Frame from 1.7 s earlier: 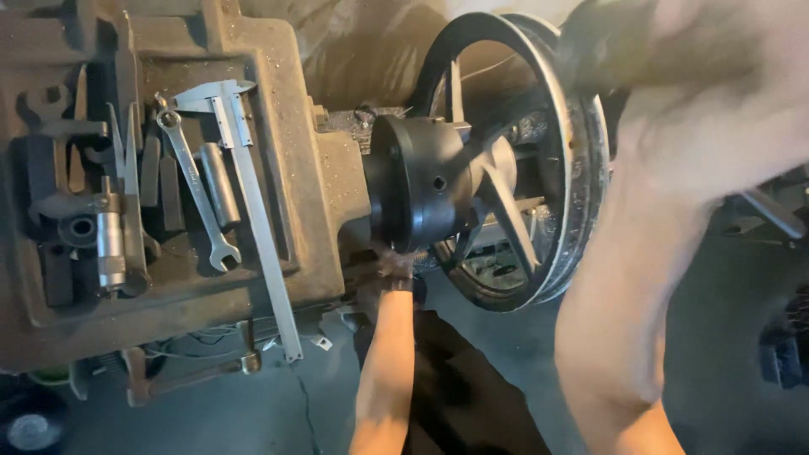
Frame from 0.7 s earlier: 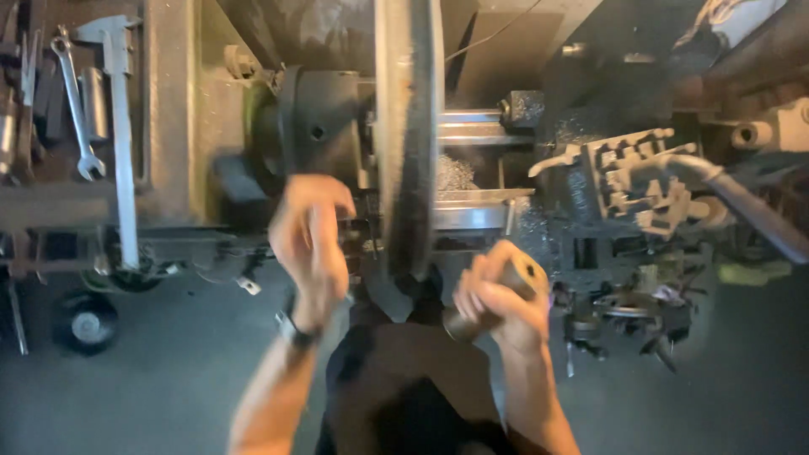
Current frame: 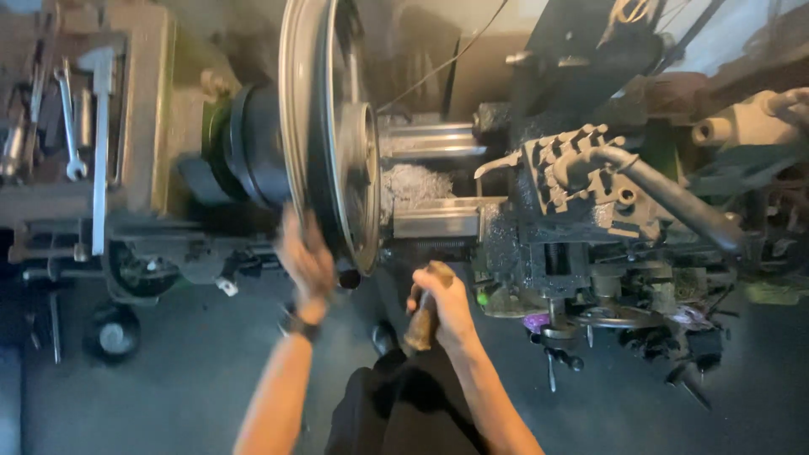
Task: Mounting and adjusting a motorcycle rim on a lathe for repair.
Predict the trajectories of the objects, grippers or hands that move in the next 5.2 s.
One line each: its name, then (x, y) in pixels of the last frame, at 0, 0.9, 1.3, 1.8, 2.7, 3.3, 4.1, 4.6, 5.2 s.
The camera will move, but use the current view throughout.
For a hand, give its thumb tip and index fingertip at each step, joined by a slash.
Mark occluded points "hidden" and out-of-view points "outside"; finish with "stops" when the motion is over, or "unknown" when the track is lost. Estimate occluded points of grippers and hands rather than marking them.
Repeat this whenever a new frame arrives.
motorcycle wheel rim: (331, 136) (327, 128) (332, 118) (335, 127) (330, 139) (322, 149) stops
brass bar: (427, 307) (442, 339) (435, 348) (439, 360) (426, 321) (358, 310) (275, 244) (271, 235) hidden
silver combination wrench: (69, 120) (69, 120) (69, 120) (69, 120) (69, 120) (69, 120) (69, 120) (69, 120) (370, 269)
black lathe chuck: (262, 145) (262, 143) (257, 123) (260, 133) (253, 133) (266, 162) stops
left hand: (318, 211)/(321, 204) outside (314, 184)/(319, 179) (277, 191)/(275, 190) (293, 93)/(290, 130) (270, 282)/(282, 275) (235, 357)/(243, 354) (66, 175)/(37, 170) (317, 322)/(312, 281)
right hand: (421, 274)/(423, 275) (426, 300)/(427, 304) (421, 305)/(424, 310) (421, 312)/(423, 317) (422, 290)/(425, 291) (368, 318)/(373, 316) (315, 272)/(321, 254) (321, 326)/(329, 315) (367, 311)/(362, 284)

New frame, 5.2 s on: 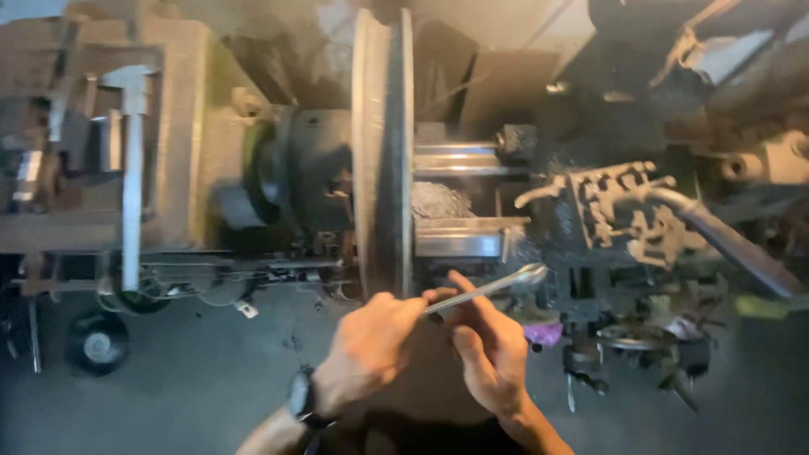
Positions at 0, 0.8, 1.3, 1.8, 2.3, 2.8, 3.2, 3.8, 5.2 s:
motorcycle wheel rim: (383, 158) (388, 159) (387, 154) (394, 152) (398, 152) (415, 153) (405, 143) stops
silver combination wrench: (480, 291) (429, 192) (426, 180) (427, 181) (429, 137) (432, 57) (371, 65) (50, 52) outside
T-handle chuck key: hidden hidden hidden hidden hidden hidden hidden (298, 255) (188, 290)
black lathe chuck: (316, 171) (318, 163) (321, 161) (330, 163) (333, 164) (332, 160) (326, 146) (301, 151) (301, 151)
left hand: (399, 334)/(404, 295) (380, 216)/(382, 218) (381, 228)/(381, 240) (391, 257)/(391, 255) (380, 248)/(387, 239) (316, 93)/(307, 96) (300, 94)/(296, 96) (325, 259)/(328, 248) (130, 292)/(123, 284)
right hand: (451, 326)/(443, 297) (423, 216)/(424, 208) (435, 205)/(430, 169) (428, 208)/(430, 176) (440, 206)/(444, 198) (418, 83)/(431, 116) (402, 96)/(412, 73) (96, 100)/(94, 85) (200, 304)/(198, 275)

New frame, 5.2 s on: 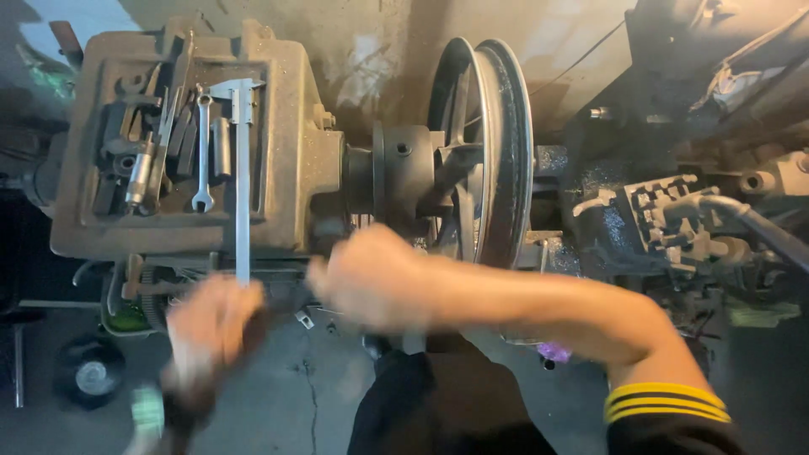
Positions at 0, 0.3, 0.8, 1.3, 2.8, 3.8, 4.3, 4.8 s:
motorcycle wheel rim: (480, 164) (480, 164) (480, 164) (465, 174) (476, 167) (476, 168) (475, 171) (476, 175)
T-handle chuck key: (322, 293) (388, 94) (386, 79) (380, 99) (411, 134) (390, 143) (401, 126) (402, 140)
left hand: (259, 301)/(256, 293) (284, 65)/(287, 60) (318, 48)/(319, 49) (339, 134)/(298, 142) (420, 113)/(385, 70) (384, 157)/(417, 140) (383, 130)/(414, 119) (402, 143)/(379, 121)
right hand: (346, 301)/(341, 276) (395, 127)/(413, 108) (395, 95)/(401, 82) (483, 105)/(500, 101) (497, 212)/(493, 195) (496, 212)/(494, 187) (497, 213)/(496, 187) (512, 148)/(513, 130)

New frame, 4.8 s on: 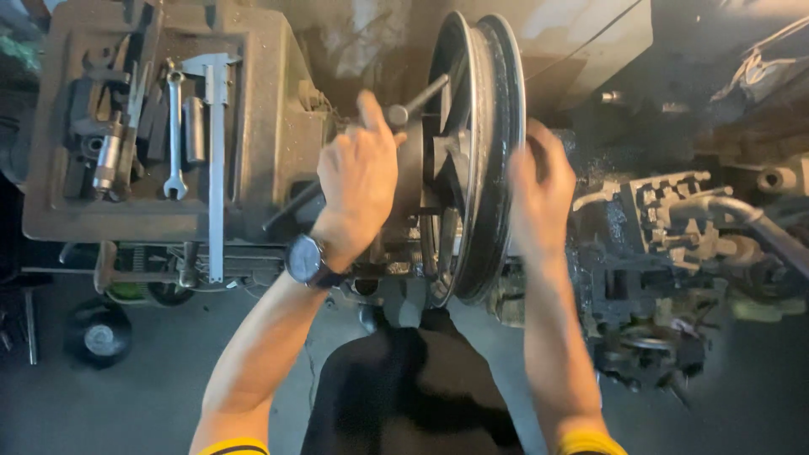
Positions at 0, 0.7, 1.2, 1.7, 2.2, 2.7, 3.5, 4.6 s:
T-handle chuck key: (392, 120) (372, 116) (375, 118) (360, 121) (385, 147) (374, 141) (396, 84) (399, 144)
left hand: (392, 123)/(366, 98) (402, 106)/(382, 93) (401, 114)/(381, 77) (318, 147)/(321, 125) (410, 231)/(405, 196) (393, 219)/(400, 218) outside (418, 237)/(393, 218)
right hand: (513, 140)/(517, 117) (497, 192)/(504, 166) (494, 186)/(498, 163) (389, 119)/(379, 82) (378, 120)/(384, 130) (376, 117)/(378, 128) (372, 118)/(403, 108) (419, 168)/(378, 113)

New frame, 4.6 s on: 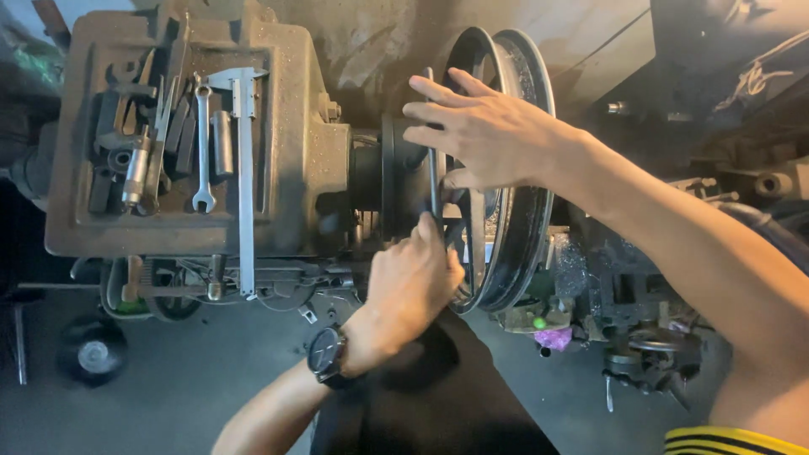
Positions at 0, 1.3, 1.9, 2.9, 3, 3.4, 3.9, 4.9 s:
motorcycle wheel rim: (498, 177) (498, 177) (489, 180) (481, 168) (481, 168) (473, 165) (457, 146) (482, 161)
T-handle chuck key: (432, 158) (426, 117) (666, 275) (561, 349) (560, 347) (566, 355) (571, 354) (561, 373)
black lathe chuck: (410, 174) (410, 174) (431, 188) (398, 161) (398, 161) (410, 166) (389, 149) (395, 159)
left hand: (452, 248)/(425, 230) (335, 127)/(324, 116) (641, 87)/(613, 74) (395, 339)/(391, 331) (405, 303)/(399, 295) (521, 34)/(483, 62) (438, 301)/(439, 288) (526, 69)/(499, 89)
right hand: (452, 181)/(414, 129) (441, 133)/(461, 102) (632, 283)/(634, 278) (549, 356)/(549, 351) (547, 355)/(548, 350) (552, 360)/(552, 358) (555, 359)/(555, 358) (547, 374)/(548, 373)

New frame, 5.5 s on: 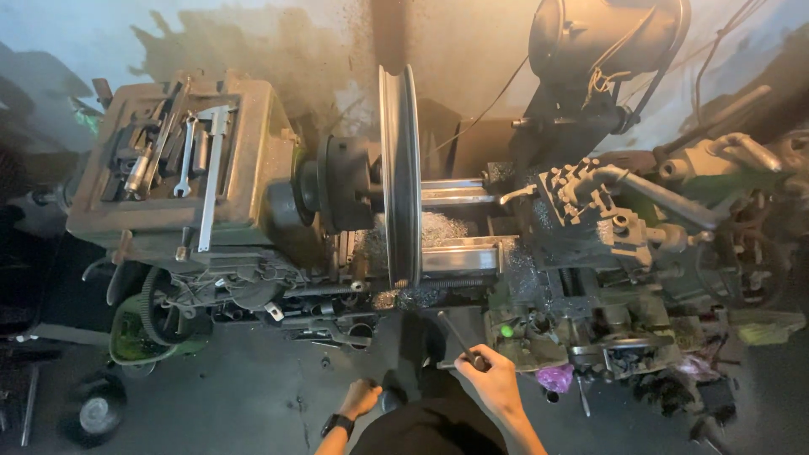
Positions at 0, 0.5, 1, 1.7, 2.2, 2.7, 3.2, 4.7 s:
T-handle chuck key: (473, 359) (438, 404) (395, 374) (369, 313) hidden hidden hidden hidden
left hand: (380, 386)/(379, 388) (386, 366)/(383, 352) (381, 399)/(377, 393) (387, 322)/(383, 320) (287, 318)/(295, 325) (199, 179)/(186, 183) (194, 198)/(171, 194) (32, 232)/(27, 233)
right hand: (461, 362)/(464, 362) (435, 410)/(435, 390) (400, 387)/(395, 369) (451, 318)/(451, 308) (460, 245)/(449, 231) (362, 317)/(359, 311) (371, 268)/(368, 263) (132, 363)/(124, 354)

